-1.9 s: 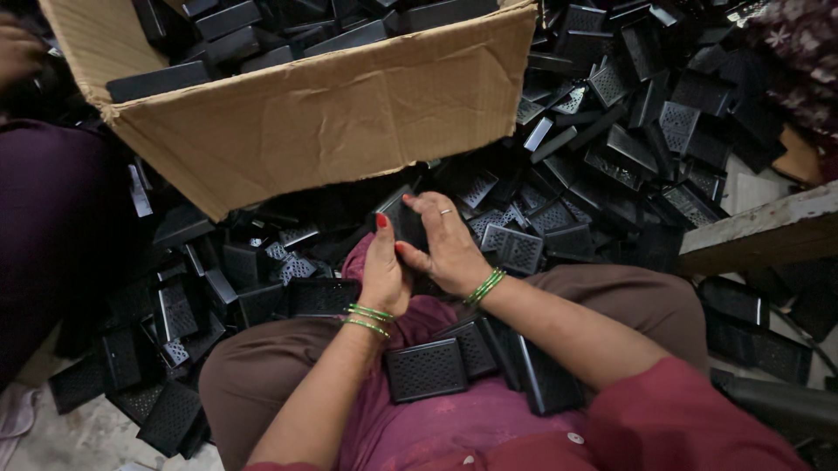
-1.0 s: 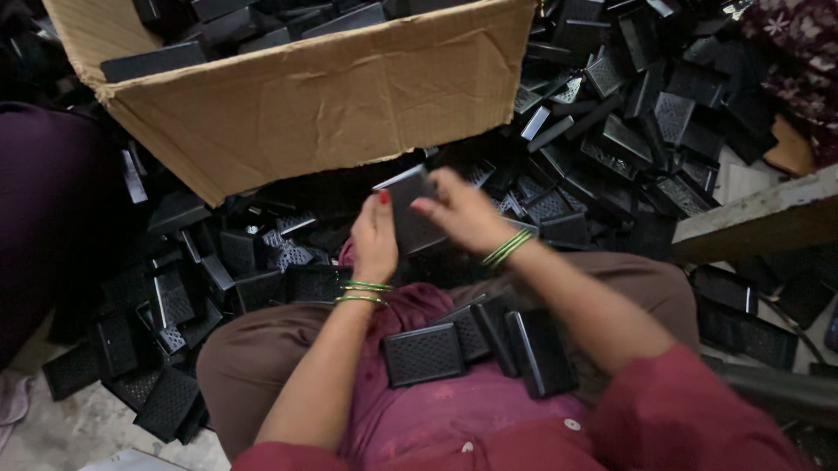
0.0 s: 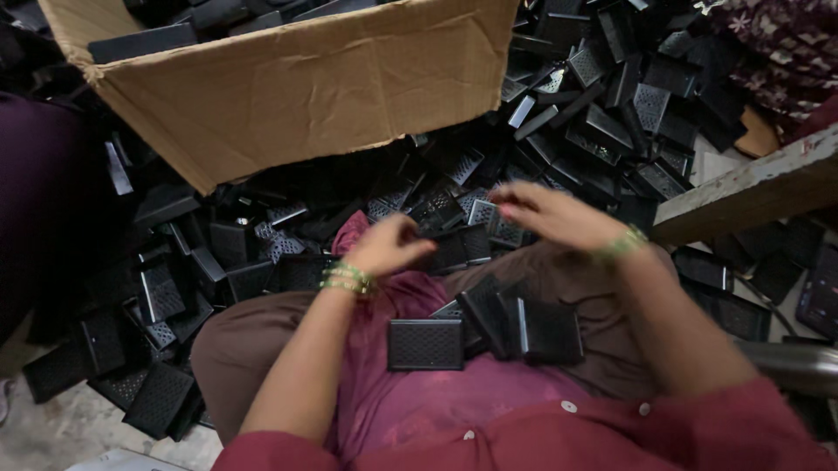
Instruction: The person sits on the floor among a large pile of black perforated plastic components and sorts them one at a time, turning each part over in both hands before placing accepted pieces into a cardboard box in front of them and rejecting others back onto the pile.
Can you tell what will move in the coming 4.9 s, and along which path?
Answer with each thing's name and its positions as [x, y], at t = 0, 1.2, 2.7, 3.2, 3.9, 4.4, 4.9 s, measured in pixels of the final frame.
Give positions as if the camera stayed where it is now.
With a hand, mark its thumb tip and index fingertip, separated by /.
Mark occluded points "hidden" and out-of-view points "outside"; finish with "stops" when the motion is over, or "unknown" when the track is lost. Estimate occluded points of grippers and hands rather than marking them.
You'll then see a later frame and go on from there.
large cardboard box: [291, 73] [291, 73] [284, 46] [272, 24] [270, 8] [304, 58] [304, 58]
left hand: [430, 252]/[415, 231] [425, 224]/[418, 213] [448, 247]/[415, 225] [438, 228]/[408, 194] [438, 223]/[409, 183] [428, 218]/[400, 179] [425, 212]/[421, 179]
right hand: [507, 221]/[494, 203] [287, 227]/[268, 202] [484, 42]/[479, 44] outside [380, 14]/[386, 1] [388, 136]/[385, 116] [484, 180]/[485, 138]

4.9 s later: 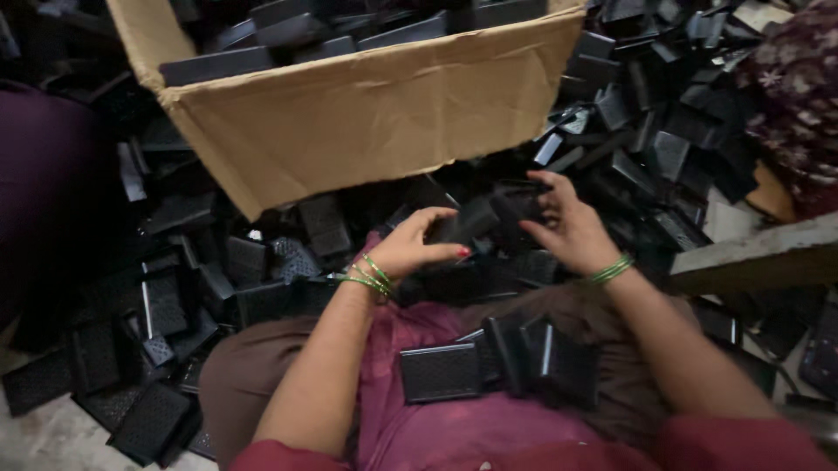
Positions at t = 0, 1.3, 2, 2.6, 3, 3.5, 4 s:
black perforated plastic case: [495, 220] [472, 219] [467, 229] [465, 236] [467, 242] [450, 248] [568, 327]
left hand: [459, 254]/[452, 216] [475, 264]/[467, 217] [483, 279]/[464, 222] [473, 278]/[470, 240] [448, 231]/[450, 221] [425, 215]/[429, 232] [473, 388]/[466, 333]
right hand: [521, 225]/[527, 183] [483, 242]/[482, 191] [476, 264]/[479, 205] [460, 269]/[478, 208] [486, 226]/[490, 224] [458, 254]/[465, 245] [574, 322]/[549, 298]

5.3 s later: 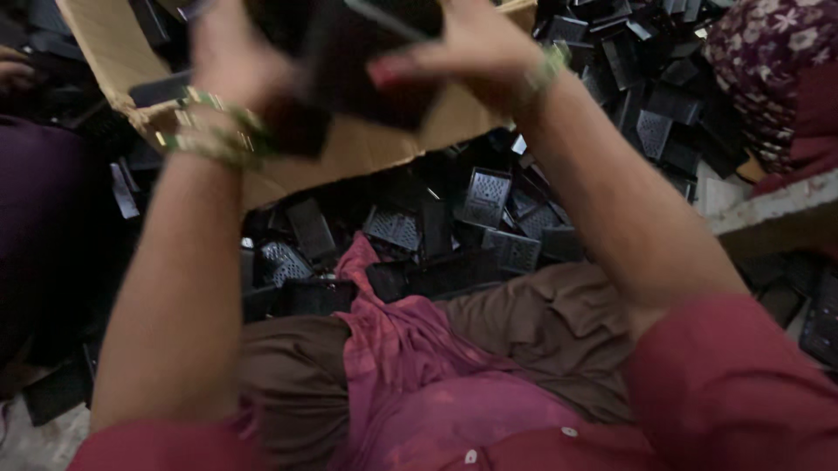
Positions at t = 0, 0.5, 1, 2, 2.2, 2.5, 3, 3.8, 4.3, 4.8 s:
black perforated plastic case: hidden hidden [417, 200] [504, 223] [461, 230] [440, 240] [454, 236] [458, 242] [450, 244] [465, 350]
black perforated plastic half-shell: hidden hidden hidden [401, 191] [436, 221] [439, 236] [452, 235] [460, 241] [453, 245] hidden
right hand: [399, 71]/outside [340, 55]/[375, 51] [424, 230]/[434, 184] [508, 177]/[493, 190] [476, 190]/[438, 205] [480, 204]/[441, 212] [482, 208]/[453, 201] [484, 190]/[475, 203] [469, 212]/[467, 221] [435, 238]/[437, 221]

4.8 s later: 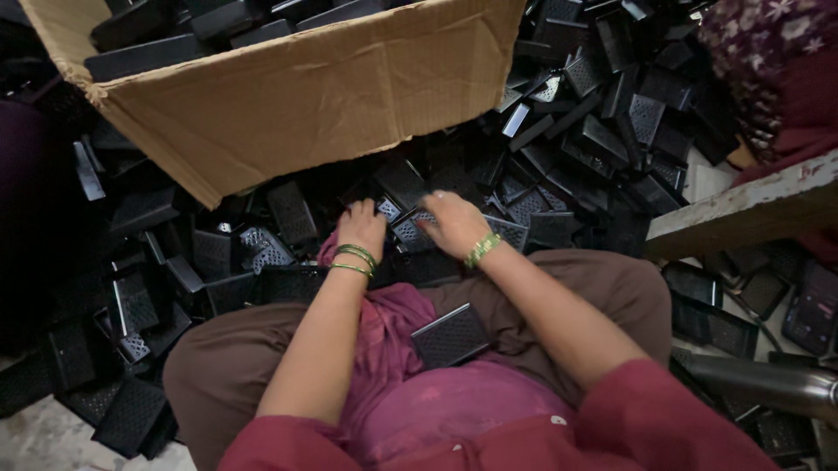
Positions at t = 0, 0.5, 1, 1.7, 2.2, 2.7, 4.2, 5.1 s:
large cardboard box: [291, 79] [291, 79] [291, 79] [291, 79] outside outside [266, 16] [266, 16]
black perforated plastic case: hidden hidden [391, 197] [356, 147] [325, 41] outside [349, 166] [400, 219]
left hand: [377, 230]/[379, 221] [378, 200]/[372, 197] [399, 187]/[374, 181] [364, 137]/[364, 131] outside outside [330, 98]/[353, 115] [379, 196]/[392, 188]
right hand: [419, 224]/[422, 206] [426, 215]/[431, 198] [398, 219]/[395, 199] [493, 126]/[504, 111] [551, 78]/[589, 67] [416, 91]/[439, 49] [488, 113]/[524, 88] [398, 208]/[403, 186]

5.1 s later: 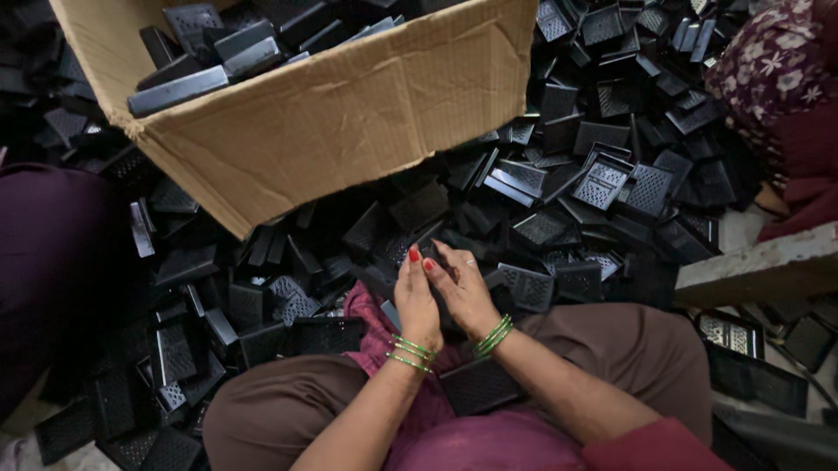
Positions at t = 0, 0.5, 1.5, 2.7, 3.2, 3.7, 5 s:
black perforated plastic case: [432, 277] [427, 278] [420, 269] [437, 273] [423, 268] [424, 268] [415, 264]
left hand: [412, 257]/[424, 246] [400, 252]/[417, 245] [420, 254]/[422, 241] [405, 243]/[434, 243] [405, 246]/[418, 252] [399, 250]/[409, 245] [390, 255]/[395, 238]
right hand: [430, 268]/[434, 245] [418, 270]/[419, 234] [430, 257]/[423, 232] [452, 232]/[446, 239] [430, 261]/[427, 235] [426, 265]/[429, 228] [416, 282]/[417, 231]

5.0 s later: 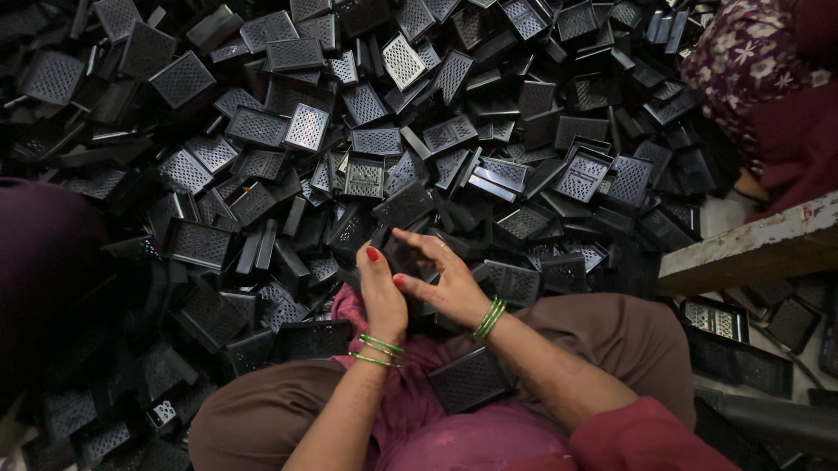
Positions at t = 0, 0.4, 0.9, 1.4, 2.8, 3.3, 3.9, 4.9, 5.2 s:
black perforated plastic case: [398, 266] [399, 266] [397, 267] [393, 259] [382, 270] [401, 281] [401, 268] [415, 264] [424, 276]
left hand: [372, 257]/[378, 240] [371, 254]/[379, 242] [375, 254]/[383, 238] [387, 256]/[386, 228] [360, 252]/[363, 236] [376, 264]/[397, 250] [404, 275]/[387, 245] [425, 268]/[412, 247] [411, 256]/[416, 253]
right hand: [398, 283]/[398, 232] [398, 283]/[396, 233] [398, 285]/[401, 234] [406, 290]/[407, 230] [410, 264]/[409, 237] [404, 275]/[412, 248] [410, 279]/[406, 242] [433, 253]/[416, 228] [442, 233]/[436, 241]

